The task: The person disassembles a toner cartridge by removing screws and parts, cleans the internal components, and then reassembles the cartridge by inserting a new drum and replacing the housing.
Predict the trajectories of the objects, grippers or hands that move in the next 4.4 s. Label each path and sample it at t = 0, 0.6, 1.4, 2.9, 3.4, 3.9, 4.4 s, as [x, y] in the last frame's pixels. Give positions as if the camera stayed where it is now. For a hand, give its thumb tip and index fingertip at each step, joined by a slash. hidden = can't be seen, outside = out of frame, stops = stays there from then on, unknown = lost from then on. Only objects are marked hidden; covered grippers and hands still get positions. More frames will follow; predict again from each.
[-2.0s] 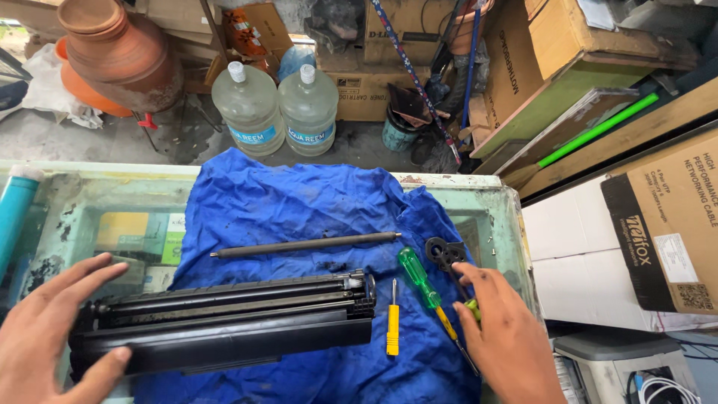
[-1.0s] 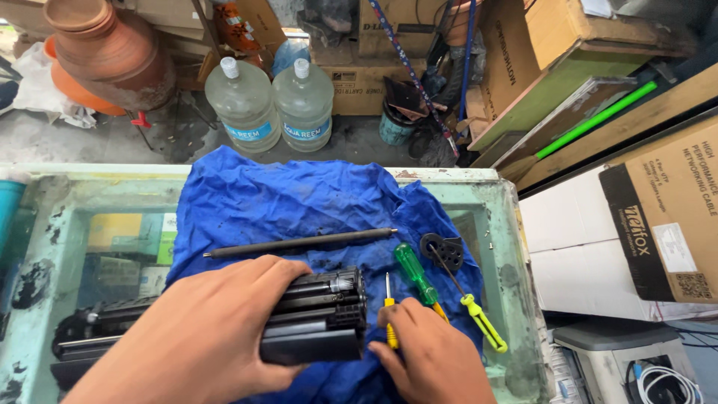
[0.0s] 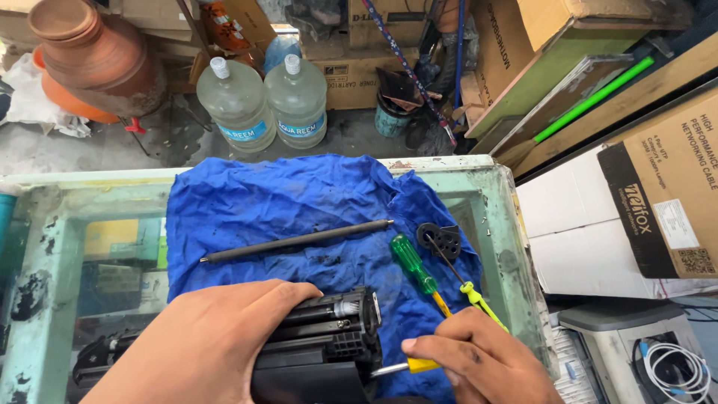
black toner cartridge: [238, 348] [236, 344] [242, 343] [258, 331] [266, 329] [264, 331] [245, 321]
short yellow screwdriver: [417, 365] [412, 359] [396, 380] [404, 325] [406, 327] [404, 326] [398, 336]
left hand: [278, 382]/[306, 288] [264, 365]/[302, 283] [287, 387]/[299, 284] [344, 364]/[334, 278] [350, 330]/[343, 282] [341, 305]/[335, 282] [335, 359]/[335, 253]
right hand: [449, 364]/[410, 344] [445, 360]/[409, 338] [396, 393]/[392, 365] [399, 355]/[392, 319] [408, 317]/[390, 313] [401, 323]/[386, 318] [376, 339]/[387, 333]

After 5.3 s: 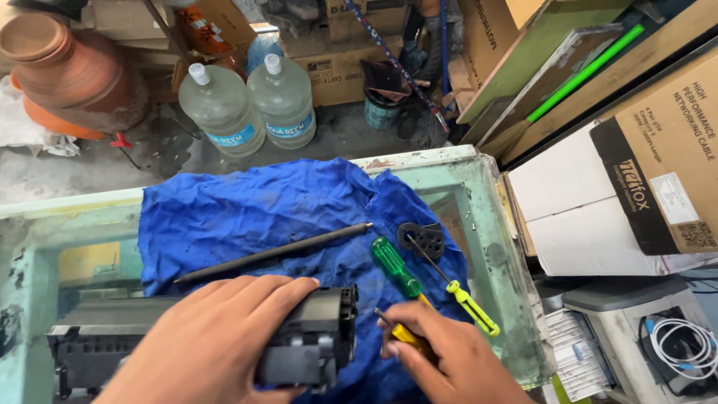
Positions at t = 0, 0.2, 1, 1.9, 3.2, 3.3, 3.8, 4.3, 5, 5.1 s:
black toner cartridge: [208, 342] [221, 349] [206, 359] [205, 343] [213, 336] [204, 336] [203, 337] [196, 344] [201, 351] [203, 350]
short yellow screwdriver: [406, 334] [406, 353] [363, 375] [475, 278] [482, 297] [473, 299] [433, 359] [404, 357] [412, 350] [413, 349]
long screwdriver with neon yellow-green handle: [454, 288] [454, 288] [454, 288] [454, 288] [466, 289] [460, 297] [404, 366] [371, 363] [404, 360] [406, 360]
left hand: [291, 387]/[307, 277] [259, 384]/[292, 283] [247, 401]/[277, 292] [287, 393]/[294, 274] [306, 378]/[314, 269] [298, 375]/[306, 265] [263, 391]/[272, 266] [246, 402]/[251, 270] outside/[263, 278] outside/[263, 278]
right hand: [401, 342]/[391, 307] [405, 367]/[381, 331] [354, 387]/[358, 363] [456, 284]/[457, 251] [456, 300]/[459, 293] [450, 311]/[450, 299] [406, 384]/[407, 350] [363, 386]/[374, 350] [394, 397]/[393, 366] [388, 389]/[393, 364]

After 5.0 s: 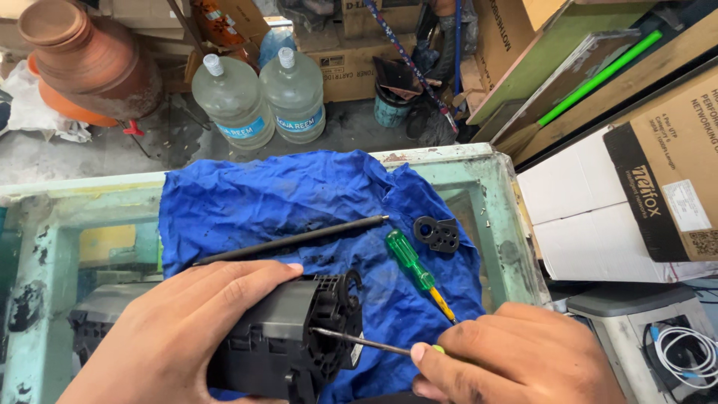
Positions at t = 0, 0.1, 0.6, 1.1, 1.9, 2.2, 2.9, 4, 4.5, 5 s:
black toner cartridge: [227, 337] [229, 336] [232, 330] [236, 327] [236, 308] [236, 316] [232, 313] [239, 316] stops
short yellow screwdriver: [436, 345] [438, 344] [448, 337] [447, 346] [444, 362] [461, 353] [424, 369] [459, 351] [447, 345] [439, 351]
long screwdriver with neon yellow-green handle: [433, 353] [435, 354] [406, 342] [434, 350] [415, 327] [428, 317] [401, 331] [431, 316] [418, 320] [414, 324]
left hand: [273, 398]/[289, 267] [273, 397]/[289, 267] [268, 380]/[281, 264] [284, 382]/[295, 258] [287, 356]/[281, 235] [280, 370]/[284, 243] [273, 366]/[272, 239] [292, 366]/[291, 241] [290, 371]/[295, 244] [293, 373]/[297, 241]
right hand: [421, 390]/[424, 358] [415, 382]/[423, 357] [404, 370]/[402, 344] [424, 382]/[428, 352] [397, 350]/[408, 324] [423, 350]/[421, 321] [387, 351]/[393, 334] [422, 345]/[421, 322] [409, 340]/[406, 321] [397, 343]/[404, 324]

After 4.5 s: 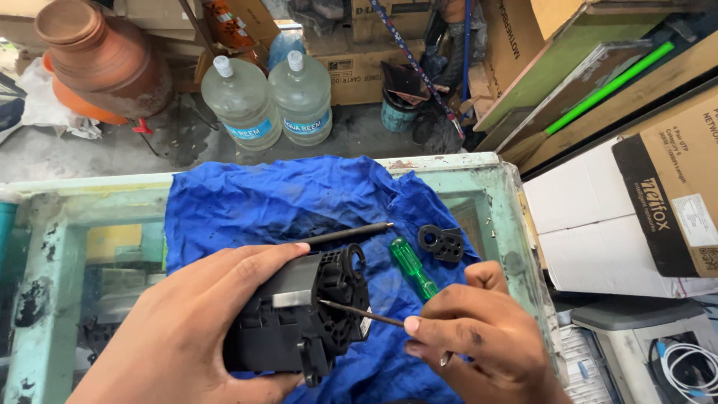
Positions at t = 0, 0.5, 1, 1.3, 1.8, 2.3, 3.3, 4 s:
short yellow screwdriver: [449, 355] [440, 360] [456, 359] [464, 368] [450, 385] [436, 388] [448, 365] [459, 366]
long screwdriver with neon yellow-green handle: [420, 329] [419, 334] [432, 333] [443, 339] [438, 343] [423, 347] [425, 332] [436, 332]
left hand: [290, 376]/[298, 248] [292, 378]/[300, 245] [300, 374]/[304, 247] [300, 377]/[306, 252] [306, 365]/[304, 243] [311, 363]/[303, 239] [301, 369]/[297, 241] [308, 372]/[306, 246]
right hand: [410, 348]/[408, 329] [397, 350]/[405, 332] [416, 345]/[422, 327] [420, 358]/[425, 337] [410, 363]/[417, 346] [398, 358]/[410, 341] [403, 352]/[409, 333] [419, 353]/[424, 332]

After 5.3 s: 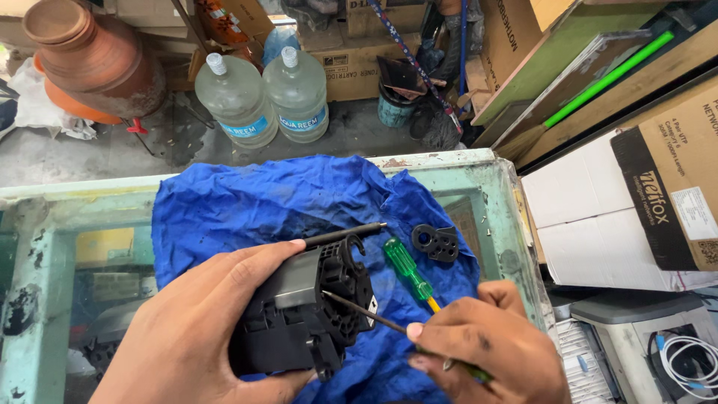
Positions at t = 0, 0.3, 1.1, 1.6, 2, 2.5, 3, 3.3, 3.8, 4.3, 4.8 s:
black toner cartridge: [240, 321] [238, 322] [237, 323] [241, 318] [251, 330] [239, 325] [263, 333] [264, 319] [248, 307] [250, 308] [254, 305]
short yellow screwdriver: [451, 360] [456, 331] [468, 320] [476, 311] [483, 303] [491, 294] [473, 298] [487, 300] [469, 293] hidden hidden
long screwdriver with neon yellow-green handle: [422, 340] [421, 336] [438, 326] [426, 327] [409, 331] [408, 341] stops
left hand: [300, 372]/[292, 243] [300, 371]/[292, 246] [330, 359]/[324, 248] [332, 352]/[328, 246] [247, 311]/[256, 243] [328, 351]/[305, 253] [360, 366]/[351, 267] [326, 328]/[291, 264] [90, 323]/[106, 292] [105, 331]/[118, 293] [113, 341]/[108, 311]
right hand: [414, 365]/[419, 337] [426, 354]/[418, 334] [441, 338]/[436, 326] [432, 348]/[424, 319] [409, 350]/[401, 316] [475, 298]/[456, 264] [477, 304]/[467, 273] [488, 304]/[477, 275] [485, 287]/[477, 259] [406, 275]/[397, 244] [383, 294]/[384, 240]

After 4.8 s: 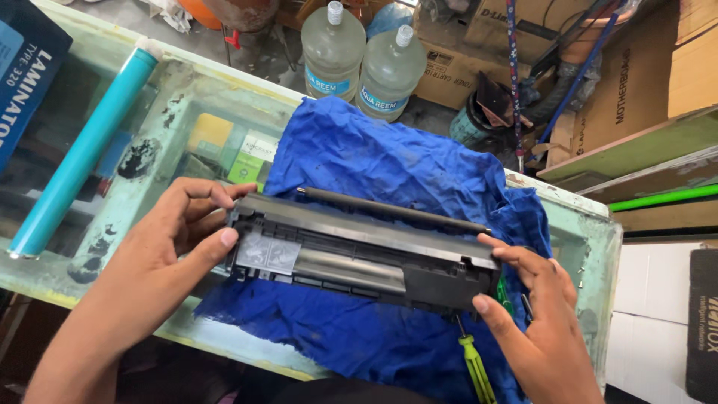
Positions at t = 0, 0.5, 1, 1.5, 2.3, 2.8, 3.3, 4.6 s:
black toner cartridge: [363, 256] [358, 269] [363, 288] [369, 293] [364, 270] [363, 273] [360, 276] [358, 287]
thin black roller with metal tips: [394, 211] [394, 211] [394, 211] [394, 211] [394, 211] [394, 211] [394, 218] [455, 243]
left hand: [230, 232]/[231, 202] [226, 223]/[231, 226] [234, 261]/[241, 217] [234, 263]/[236, 197] [247, 288]/[241, 192] [252, 307]/[244, 206] [245, 315]/[238, 207] [238, 323]/[232, 221]
right hand: [481, 299]/[500, 249] [469, 327]/[496, 270] [510, 323]/[515, 282] [498, 312]/[509, 258] [469, 334]/[527, 271] [556, 288]/[564, 252] [489, 243]/[492, 229] [609, 275]/[614, 277]

